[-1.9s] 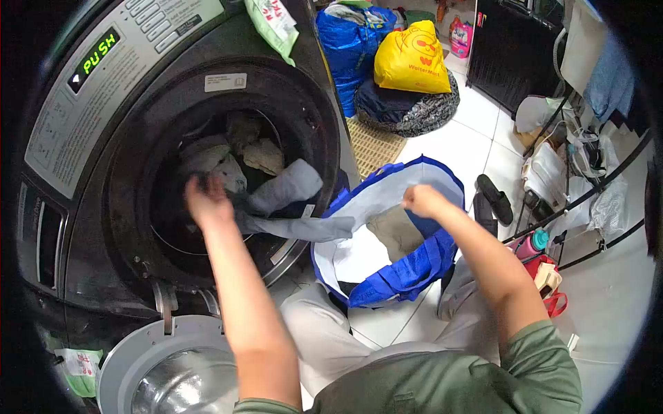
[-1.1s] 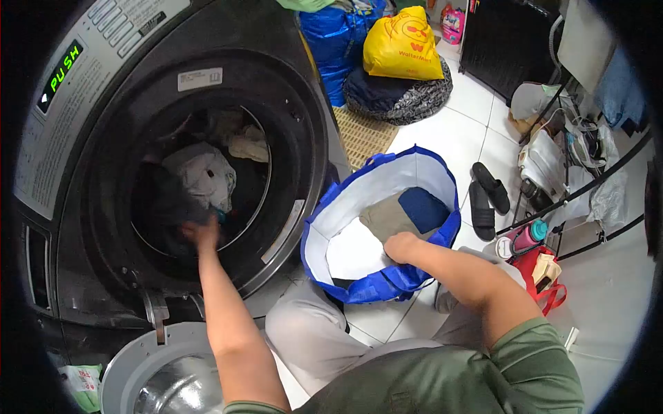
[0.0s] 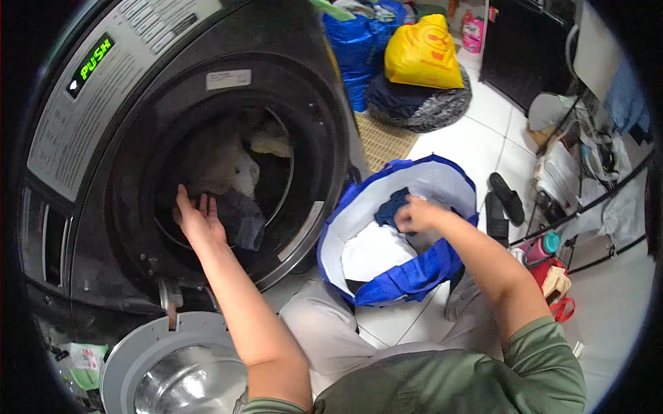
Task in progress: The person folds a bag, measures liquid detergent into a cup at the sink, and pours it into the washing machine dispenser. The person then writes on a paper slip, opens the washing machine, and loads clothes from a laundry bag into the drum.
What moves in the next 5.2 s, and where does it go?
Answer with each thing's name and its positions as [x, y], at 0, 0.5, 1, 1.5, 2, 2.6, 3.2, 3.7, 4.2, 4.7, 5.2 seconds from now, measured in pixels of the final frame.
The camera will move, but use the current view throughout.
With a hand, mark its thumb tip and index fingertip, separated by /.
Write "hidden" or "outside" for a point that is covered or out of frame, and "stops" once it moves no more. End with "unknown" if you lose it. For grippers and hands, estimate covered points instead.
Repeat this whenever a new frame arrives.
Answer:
blue laundry bag: [397, 233] [397, 233] [397, 233] [397, 233] [397, 233] [397, 233] [394, 243] [456, 283] stops
small navy garment: [392, 209] [354, 239] hidden hidden hidden hidden hidden hidden hidden hidden hidden
white and black clothes bundle: [375, 254] [375, 254] [369, 250] [360, 199] [211, 148] hidden hidden hidden hidden hidden hidden
taupe trousers: hidden [406, 229] [406, 229] [406, 229] [406, 229] [410, 229] [396, 258] outside [411, 254] [562, 325] [435, 318]
left hand: [191, 184]/[194, 183] [359, 223]/[344, 193] [298, 207]/[293, 191] [364, 241]/[334, 193] [192, 172]/[193, 164] [422, 288]/[416, 271] [406, 301]/[403, 295] [384, 222]/[367, 195] [323, 191]/[348, 173] [396, 246]/[390, 234] [374, 219]/[375, 208]
right hand: [403, 228]/[400, 223] [371, 199]/[361, 202] [386, 259]/[391, 258] [373, 179]/[363, 175] [416, 215]/[421, 209] [424, 255]/[418, 249] [427, 235]/[419, 221] [459, 167]/[459, 166] [407, 200]/[402, 198] [424, 168]/[414, 168] [381, 273]/[383, 248]

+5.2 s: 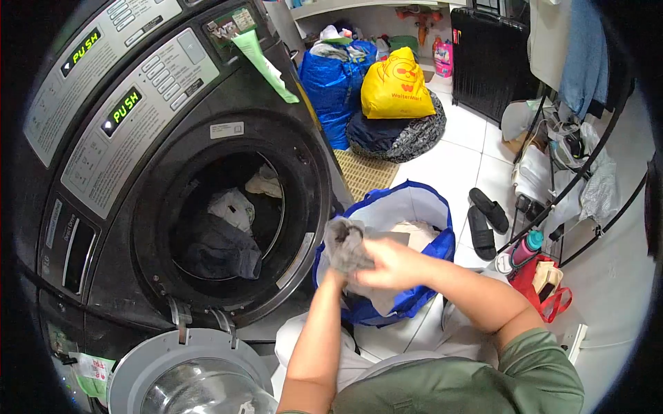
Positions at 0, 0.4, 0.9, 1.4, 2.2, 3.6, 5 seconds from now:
taupe trousers: [352, 250] [376, 220] [356, 216] [397, 270] [387, 237] [249, 225] [218, 221]
orange and black jersey: [360, 280] [360, 280] [360, 280] [360, 280] [360, 280] [360, 280] [310, 200]
left hand: [356, 240]/[357, 231] [374, 250]/[348, 219] [361, 240]/[355, 221] [425, 300]/[447, 263] [371, 241]/[350, 213] [211, 229]/[216, 219] [368, 264]/[355, 222]
right hand: [358, 275]/[359, 257] [377, 204]/[369, 202] [358, 240]/[356, 233] [351, 254]/[346, 242] [390, 221]/[385, 205] [375, 219]/[365, 205] [341, 137]/[327, 138]

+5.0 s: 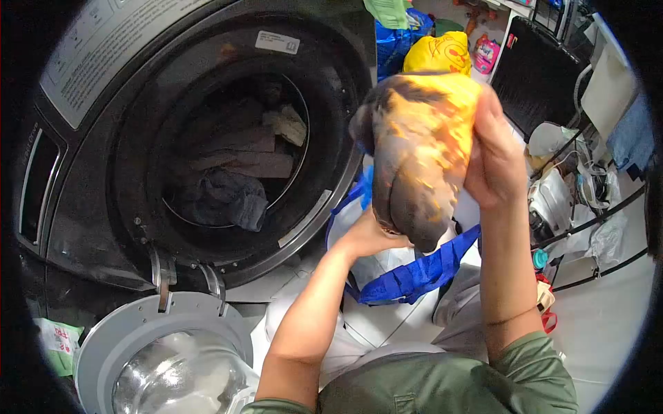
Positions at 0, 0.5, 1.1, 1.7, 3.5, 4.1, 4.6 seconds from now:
orange and black jersey: [416, 155] [352, 207] [249, 132] [249, 132] hidden hidden hidden
light grey garment: [381, 264] [381, 264] [372, 248] [354, 194] [242, 196] stops
slate blue garment: hidden hidden hidden hidden [427, 225] [449, 158] [243, 135]
left hand: [408, 245]/[400, 192] [332, 192]/[350, 188] [332, 169]/[334, 164] [377, 212]/[363, 167] [361, 210]/[350, 202] [391, 227]/[384, 206] [220, 167]/[221, 157]
right hand: [475, 94]/[448, 87] [378, 175]/[372, 185] [382, 261]/[389, 252] [360, 166]/[364, 174] [422, 243]/[432, 239] [473, 144]/[472, 142] [415, 179]/[420, 184]

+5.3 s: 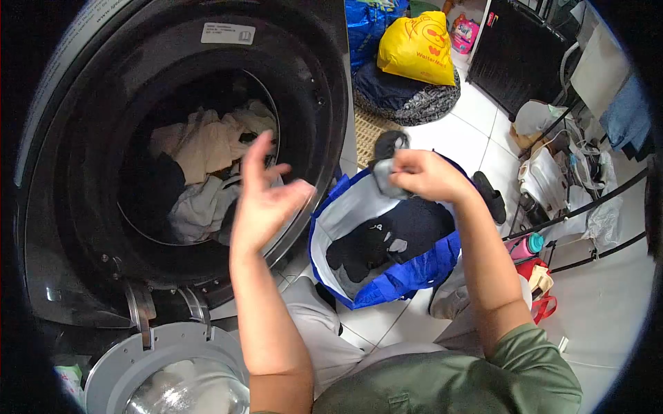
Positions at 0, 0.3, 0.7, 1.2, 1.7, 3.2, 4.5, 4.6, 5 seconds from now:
blue laundry bag: [388, 233] [388, 233] [388, 233] [395, 232] [387, 240] [394, 241] stops
grey and black garment: [391, 166] [261, 197] [234, 219] stops
bunch of black socks: [365, 248] [365, 248] [355, 250] [364, 240] [363, 265] [412, 338] stops
dark navy garment: [423, 226] [423, 226] [423, 226] [423, 226] [423, 226] [417, 239] [407, 247] [300, 188] [157, 180]
blue jeans: hidden hidden hidden hidden hidden hidden hidden [424, 254] [412, 228]
left hand: [300, 184]/[273, 147] [220, 176]/[223, 165] [299, 204]/[293, 206] [405, 337]/[403, 312] [408, 355]/[419, 336] [402, 330]/[408, 319] [378, 249]/[372, 239] [250, 191]/[259, 180] [339, 200]/[339, 192]
right hand: [395, 179]/[401, 176] [360, 184]/[360, 178] [383, 262]/[375, 240] [382, 230]/[378, 213] [377, 294]/[352, 257] [394, 251]/[402, 248] [441, 193]/[438, 212] [442, 195]/[440, 211] [396, 258]/[406, 250]

